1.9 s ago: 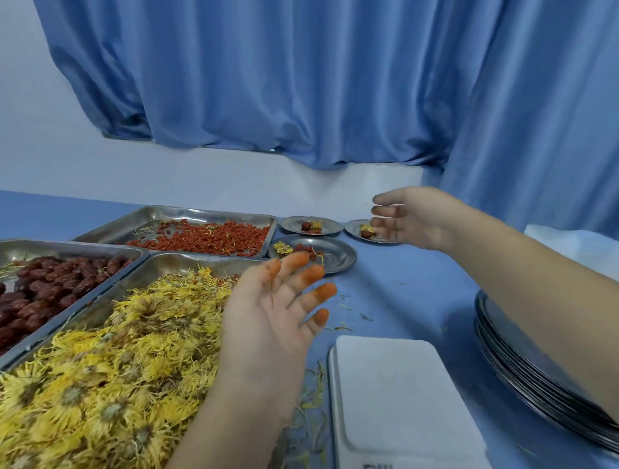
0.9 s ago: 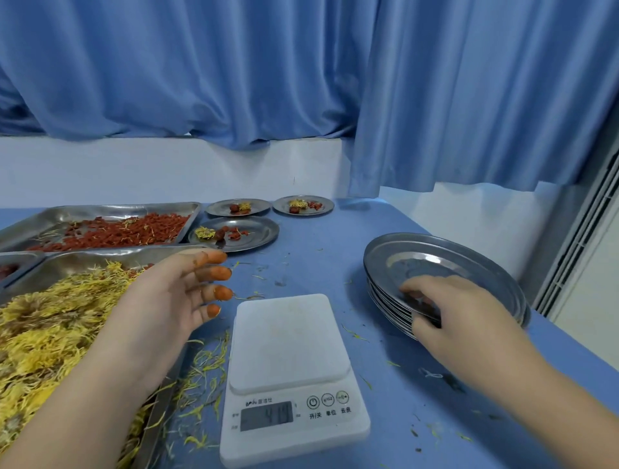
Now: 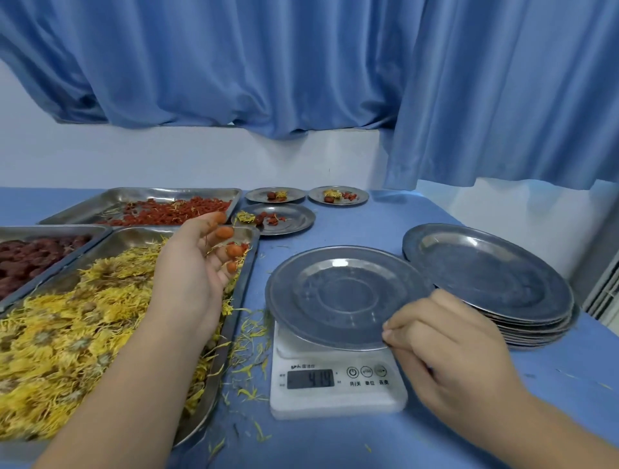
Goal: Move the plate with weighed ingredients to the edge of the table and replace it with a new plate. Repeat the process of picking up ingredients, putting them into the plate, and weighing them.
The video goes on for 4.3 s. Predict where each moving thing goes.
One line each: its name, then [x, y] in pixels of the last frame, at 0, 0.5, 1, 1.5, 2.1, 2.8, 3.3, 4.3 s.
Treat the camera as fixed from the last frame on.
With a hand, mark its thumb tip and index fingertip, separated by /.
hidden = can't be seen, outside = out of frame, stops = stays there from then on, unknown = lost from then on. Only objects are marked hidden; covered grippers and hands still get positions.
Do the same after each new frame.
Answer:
small round steel plate: [349, 295] [331, 299] stops
left hand: [212, 219]/[225, 212] [215, 221]/[228, 216] [221, 224]/[234, 220] [221, 223]/[235, 217] [254, 239]/[268, 233] [163, 230]/[176, 230] [121, 275]/[136, 249] [168, 230]/[176, 228]
right hand: [390, 321]/[393, 335] [375, 352]/[372, 339] [377, 402]/[369, 379] [393, 409]/[380, 366] [378, 382]/[383, 370] [359, 330]/[393, 357] [359, 335]/[392, 358] [363, 339]/[406, 359]

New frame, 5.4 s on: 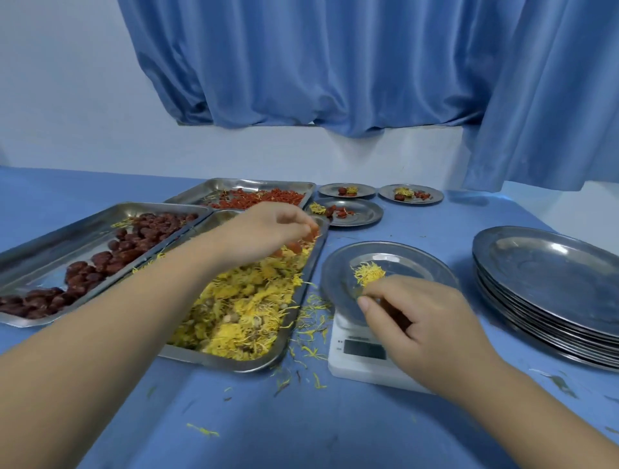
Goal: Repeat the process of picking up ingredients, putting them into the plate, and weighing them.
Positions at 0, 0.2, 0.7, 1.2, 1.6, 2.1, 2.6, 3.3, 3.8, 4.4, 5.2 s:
dried red date: hidden hidden [135, 250] [209, 226] [336, 256] [356, 272] stops
left hand: [311, 224]/[322, 229] [230, 189]/[236, 198] [122, 259]/[141, 254] [207, 230]/[218, 223] [338, 259]/[344, 248] [332, 246]/[329, 242] [262, 198]/[265, 193] [284, 212]/[294, 218] [282, 211]/[291, 216] [274, 209]/[282, 215] [277, 198]/[280, 195]
right hand: [367, 294]/[369, 311] [304, 290]/[309, 292] [294, 302]/[299, 311] [345, 273]/[340, 287] [400, 247]/[393, 261] [398, 241]/[392, 257] [361, 196]/[375, 218] [357, 199]/[376, 221] [354, 205]/[373, 226] [357, 206]/[375, 226] [362, 202]/[382, 221]

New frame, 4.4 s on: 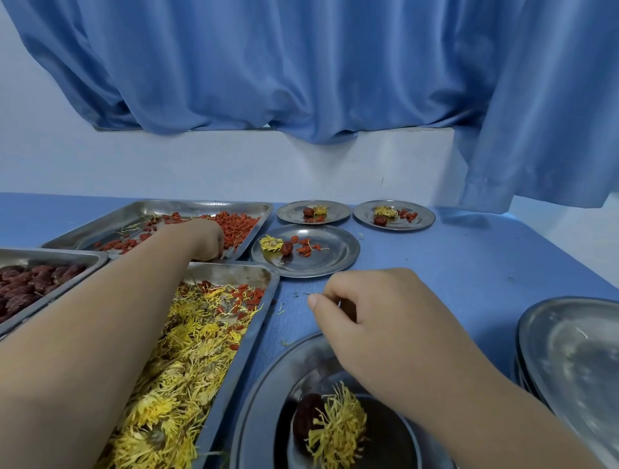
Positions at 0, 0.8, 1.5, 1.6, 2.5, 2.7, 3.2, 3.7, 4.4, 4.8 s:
pinch of red goji berries: hidden [210, 239] [379, 332] [385, 363] [422, 421] [421, 419] [413, 425] stops
left hand: [207, 248]/[221, 255] [208, 235]/[211, 231] [370, 336]/[383, 326] [379, 357]/[404, 345] [436, 383]/[454, 404] [444, 371]/[460, 385] [420, 390]/[451, 347] [426, 381]/[445, 337] [410, 387]/[450, 356] [417, 396]/[463, 356]
right hand: [305, 287]/[342, 320] [313, 279]/[353, 312] [507, 95]/[485, 168] [511, 112]/[483, 174] unknown

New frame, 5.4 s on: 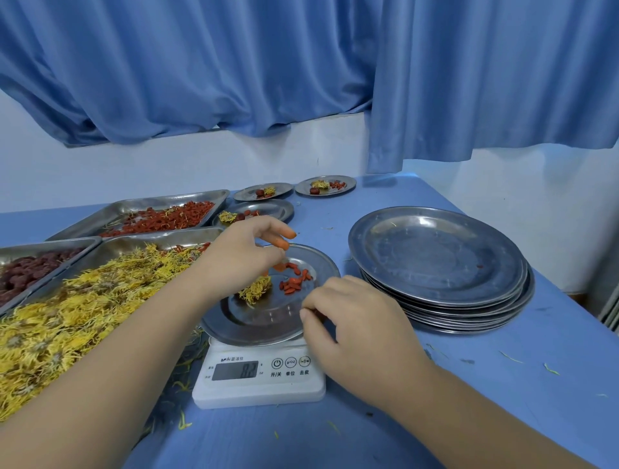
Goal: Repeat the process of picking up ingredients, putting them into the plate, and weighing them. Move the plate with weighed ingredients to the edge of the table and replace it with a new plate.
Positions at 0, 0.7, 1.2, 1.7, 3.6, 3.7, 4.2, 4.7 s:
small round steel plate: [271, 293] [271, 293] [272, 290] [260, 239] [330, 209] stops
yellow dried chrysanthemum: [254, 287] [254, 287] [256, 285] [245, 236] [322, 208] stops
dried red date: [239, 284] [239, 284] [240, 284] [228, 236] hidden hidden hidden hidden
pinch of red goji berries: [295, 279] [295, 279] [291, 278] [272, 229] hidden hidden [329, 217] [329, 217]
left hand: [284, 248]/[297, 234] [192, 250]/[203, 243] [205, 250]/[211, 242] [135, 225]/[147, 216] [122, 236]/[162, 222] [130, 234]/[169, 222] [189, 242]/[216, 242] [187, 244]/[215, 245]
right hand: [303, 306]/[310, 321] [313, 308]/[319, 312] [318, 303]/[318, 301] [303, 253]/[299, 245] [271, 211]/[282, 205] [268, 206]/[271, 200] [368, 273]/[364, 257] [392, 285]/[383, 276]

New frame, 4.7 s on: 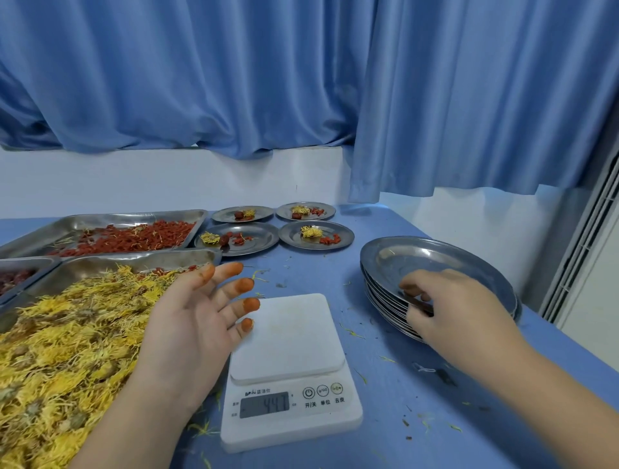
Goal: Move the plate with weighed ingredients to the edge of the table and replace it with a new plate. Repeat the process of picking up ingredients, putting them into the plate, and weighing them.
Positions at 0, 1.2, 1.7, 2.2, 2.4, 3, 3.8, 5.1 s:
round steel plate: [438, 276] [294, 316] [289, 316] [295, 313] stops
left hand: [216, 266]/[245, 267] [160, 272]/[171, 261] [174, 275]/[182, 262] [180, 275]/[188, 262] [182, 276]/[190, 263] [193, 271]/[204, 263] [250, 283]/[256, 276] [78, 264]/[89, 257]
right hand: [412, 308]/[402, 299] [331, 349]/[331, 351] [332, 368]/[335, 354] [338, 392]/[346, 383] [338, 418]/[334, 389] [335, 463]/[356, 410] [319, 335]/[355, 365] [314, 346]/[356, 377]

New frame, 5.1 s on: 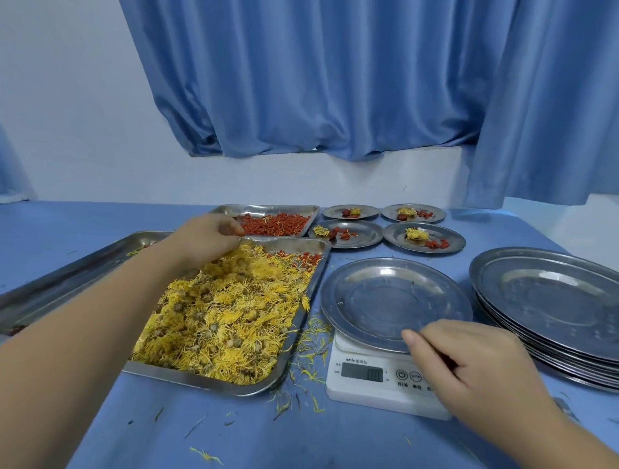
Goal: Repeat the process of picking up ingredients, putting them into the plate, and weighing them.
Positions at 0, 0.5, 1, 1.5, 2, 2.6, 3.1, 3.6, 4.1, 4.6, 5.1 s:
yellow dried chrysanthemum: [235, 247] [267, 235] [383, 283] [382, 298] stops
dried red date: hidden hidden hidden hidden hidden hidden hidden hidden hidden [166, 266] [268, 245]
left hand: [238, 239]/[245, 235] [268, 227]/[279, 223] [395, 280]/[391, 272] [318, 283]/[325, 278] [291, 278]/[294, 278] [182, 211]/[192, 235] [148, 268]/[167, 261] [150, 279]/[154, 279] [145, 281]/[175, 268] [166, 265]/[167, 266] [271, 245]/[276, 240]
right hand: [412, 329]/[451, 367] [418, 325]/[453, 367] [429, 317]/[469, 358] [425, 320]/[465, 361] [427, 318]/[466, 360] [304, 303]/[330, 340] [290, 331]/[296, 345] [291, 332]/[300, 350] [302, 330]/[309, 350] [296, 333]/[305, 355] [361, 279]/[362, 313]

